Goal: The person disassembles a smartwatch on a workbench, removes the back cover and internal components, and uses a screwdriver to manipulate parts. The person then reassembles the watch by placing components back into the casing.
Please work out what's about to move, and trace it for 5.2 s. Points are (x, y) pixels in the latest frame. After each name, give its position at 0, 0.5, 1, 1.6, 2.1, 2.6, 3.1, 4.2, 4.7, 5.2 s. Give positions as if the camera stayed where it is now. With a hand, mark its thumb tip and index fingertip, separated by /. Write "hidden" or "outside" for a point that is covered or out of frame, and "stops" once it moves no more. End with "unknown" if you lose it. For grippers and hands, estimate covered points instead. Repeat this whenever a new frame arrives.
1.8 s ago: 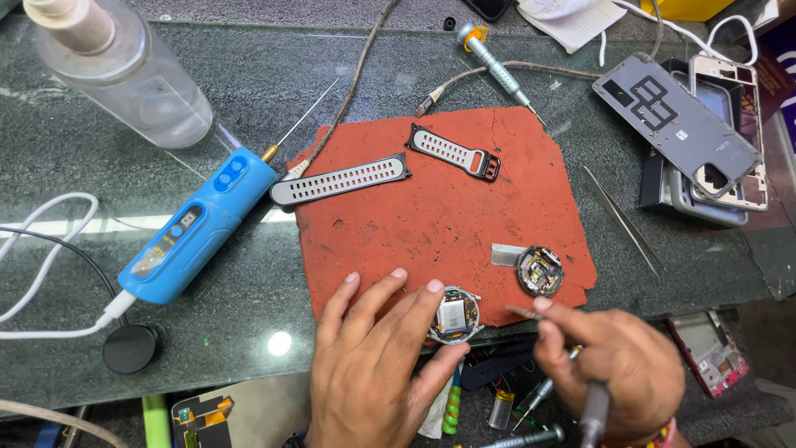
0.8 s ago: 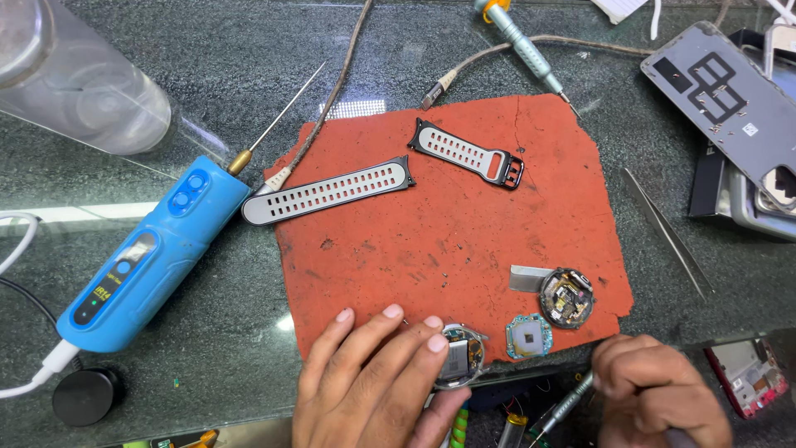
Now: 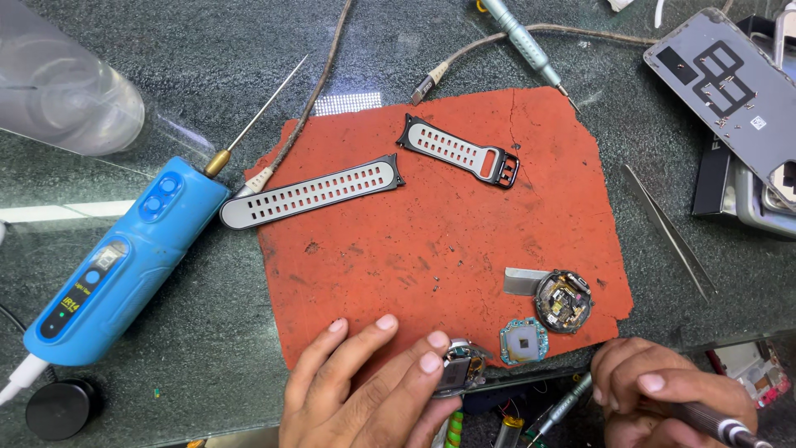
silver smartwatch casing with battery: (453, 368) (453, 368) (449, 361) (449, 362) (447, 362) (444, 360) (443, 360) (430, 355) stops
small teal circuit board: (524, 341) (524, 341) (524, 341) (524, 341) (519, 344) (566, 339) (583, 326) (512, 350) stops
dark screwdriver with pink cap: (711, 421) (694, 402) (682, 393) (695, 417) (560, 399) (652, 368) (678, 340) (553, 423) (653, 375) (689, 377)
left hand: (455, 413)/(431, 358) (454, 413)/(429, 355) (461, 411)/(429, 348) (458, 411)/(434, 357) (456, 409)/(432, 360) (454, 411)/(431, 356) (453, 411)/(430, 358) (438, 401)/(415, 354) (441, 400)/(416, 351) (438, 406)/(413, 363)
right hand: (684, 419)/(653, 376) (676, 411)/(657, 358) (662, 404)/(653, 349) (603, 383)/(643, 381) (522, 381)/(536, 327) (589, 342)/(587, 322) (626, 332)/(601, 319) (522, 382)/(532, 352) (607, 335)/(655, 288) (629, 331)/(695, 267)

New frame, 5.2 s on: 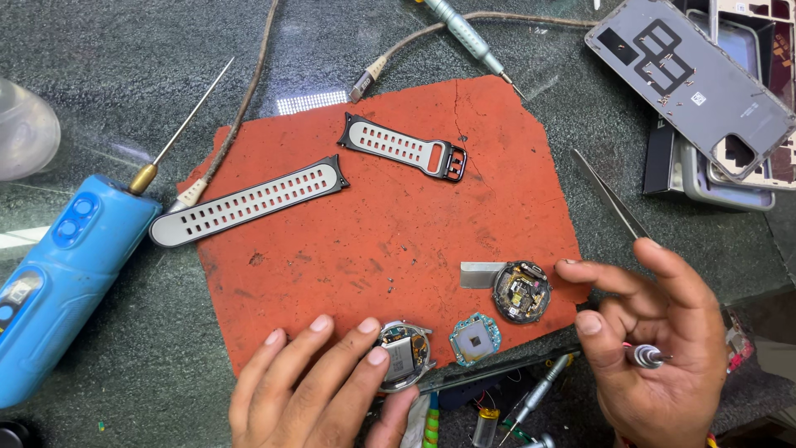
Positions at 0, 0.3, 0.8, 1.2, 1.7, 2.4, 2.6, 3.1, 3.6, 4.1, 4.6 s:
round black watch back cover: (521, 291) (521, 291) (518, 299) (519, 305) (521, 308) (539, 292) (551, 278) (547, 271) stops
dark screwdriver with pink cap: (644, 356) (631, 353) (587, 342) (592, 353) (599, 361) (613, 352) (621, 339) (607, 327) (618, 335) hidden hidden
left hand: (407, 405)/(377, 365) (408, 406)/(376, 369) (410, 405)/(378, 363) (409, 410)/(376, 366) (415, 409)/(396, 374) (413, 404)/(355, 351) (412, 403)/(337, 344) (408, 401)/(345, 342) (407, 397)/(352, 349) (415, 409)/(376, 354) (420, 402)/(385, 376)
right hand: (588, 314)/(646, 246) (574, 318)/(645, 240) (534, 333)/(613, 232) (535, 334)/(619, 241) (535, 338)/(618, 245) (547, 325)/(637, 246) (554, 310)/(643, 245) (551, 299)/(628, 243) (565, 303)/(639, 244) (676, 335)/(687, 283) (665, 336)/(678, 277)

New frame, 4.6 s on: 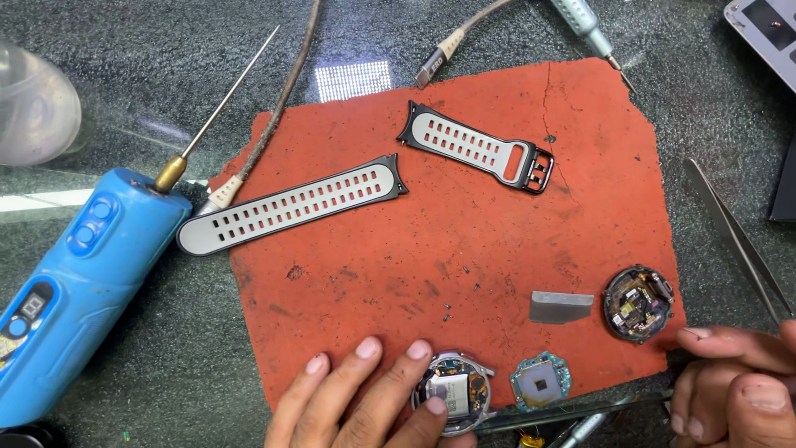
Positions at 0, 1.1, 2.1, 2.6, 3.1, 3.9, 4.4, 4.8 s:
dark screwdriver with pink cap: hidden (774, 396) (771, 406) (768, 403) (753, 400) (763, 399) (765, 387) (780, 396)
left hand: (466, 437)/(428, 404) (459, 437)/(416, 426) (450, 440)/(421, 416) (451, 440)/(419, 420) (452, 445)/(415, 417) (461, 442)/(417, 402) (454, 442)/(415, 398) (424, 421)/(424, 398)
right hand: (764, 387)/(793, 319) (702, 376)/(759, 336) (669, 382)/(750, 341) (667, 377)/(739, 338) (681, 373)/(735, 342) (660, 373)/(737, 329) (671, 361)/outside (697, 373)/outside

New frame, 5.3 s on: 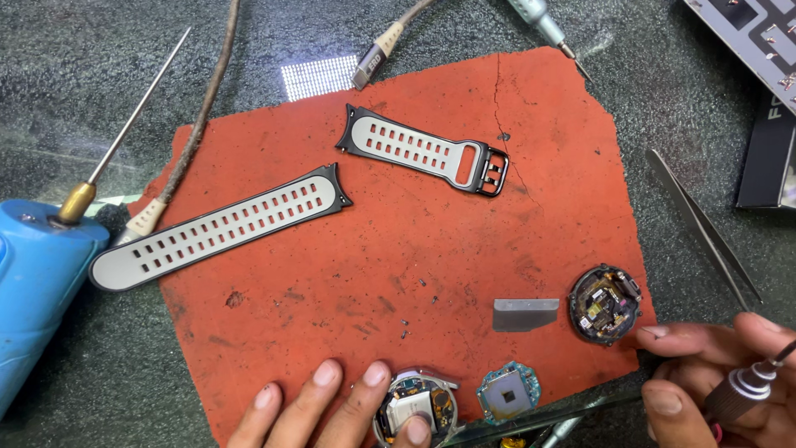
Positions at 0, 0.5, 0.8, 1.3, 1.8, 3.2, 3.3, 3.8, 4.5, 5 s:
silver smartwatch casing with battery: (414, 412) (417, 413) (418, 412) (418, 413) (418, 412) (423, 400) (423, 405) (421, 434) stops
dark screwdriver with pink cap: (744, 389) (766, 371) (760, 369) (773, 369) (771, 368) (735, 342) (730, 345) outside outside outside
left hand: (412, 428)/(412, 401) (410, 434)/(412, 404) (411, 431)/(415, 401) (410, 432)/(414, 400) (413, 434)/(414, 403) outside/(416, 422) outside/(418, 425) outside/(395, 435) outside outside
right hand: (655, 367)/(699, 320) (725, 374)/(710, 320) (761, 384)/(680, 344) (771, 390)/(767, 311) (757, 387)/(756, 307) (717, 371)/(771, 305) (715, 375)/(767, 310) outside outside outside

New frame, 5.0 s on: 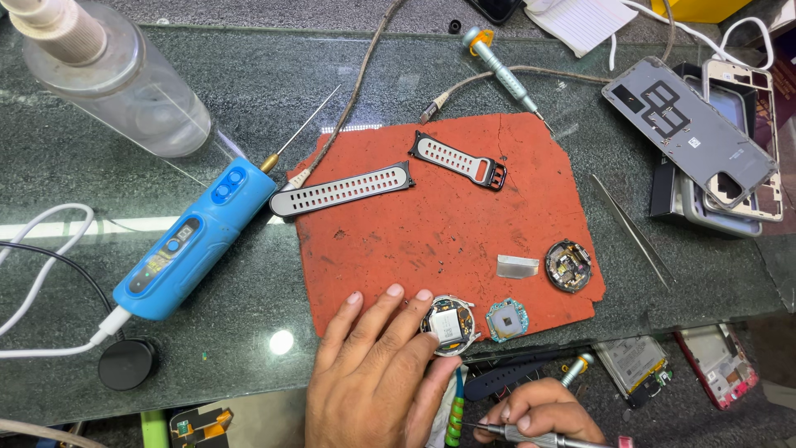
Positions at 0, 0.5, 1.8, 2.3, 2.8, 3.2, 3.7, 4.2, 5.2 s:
dark screwdriver with pink cap: (529, 436) (590, 441) (553, 425) stops
left hand: (449, 367)/(431, 344) (447, 366)/(426, 344) (449, 375)/(422, 338) (448, 373)/(424, 323) (448, 365)/(419, 359) (449, 369)/(414, 368) (447, 370)/(413, 373) (447, 370)/(416, 367) (449, 369)/(440, 324)
right hand: (517, 432)/(522, 419) (556, 432)/(563, 419) (567, 444)/(553, 410) (560, 440)/(552, 408) (563, 441)/(552, 410) (564, 440)/(558, 420) stops

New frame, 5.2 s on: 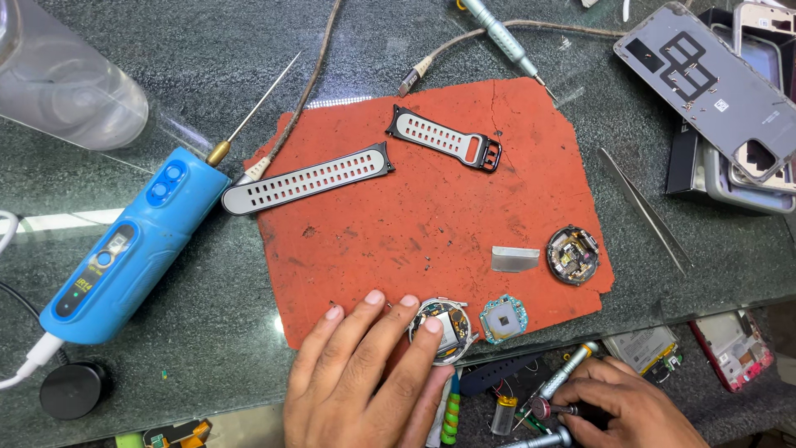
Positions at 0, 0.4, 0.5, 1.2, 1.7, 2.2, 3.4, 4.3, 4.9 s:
silver smartwatch casing with battery: (439, 331) (441, 330) (441, 332) (443, 340) (441, 344) (442, 349) (437, 364) (446, 364) (447, 363)
dark screwdriver with pink cap: (557, 409) (557, 408) (558, 408) (572, 423) (589, 420) (590, 438) (590, 438) hidden hidden
flat metal razor blade: (515, 259) (515, 259) (515, 259) (515, 259) (515, 259) (515, 259) (501, 302) (467, 330) (474, 323)
left hand: (443, 379)/(432, 331) (443, 378)/(436, 335) (442, 378)/(433, 338) (442, 381)/(422, 351) (441, 387)/(424, 355) (443, 394)/(423, 363) (468, 398)/(405, 334) (468, 385)/(421, 343) (476, 393)/(425, 343)
right hand: (570, 423)/(561, 402) (570, 424)/(560, 400) (569, 424)/(560, 401) (581, 435)/(564, 407) (586, 434)/(576, 405) (614, 419)/(609, 386) (527, 348)/(521, 310) (478, 382)/(469, 340) (496, 357)/(482, 321)

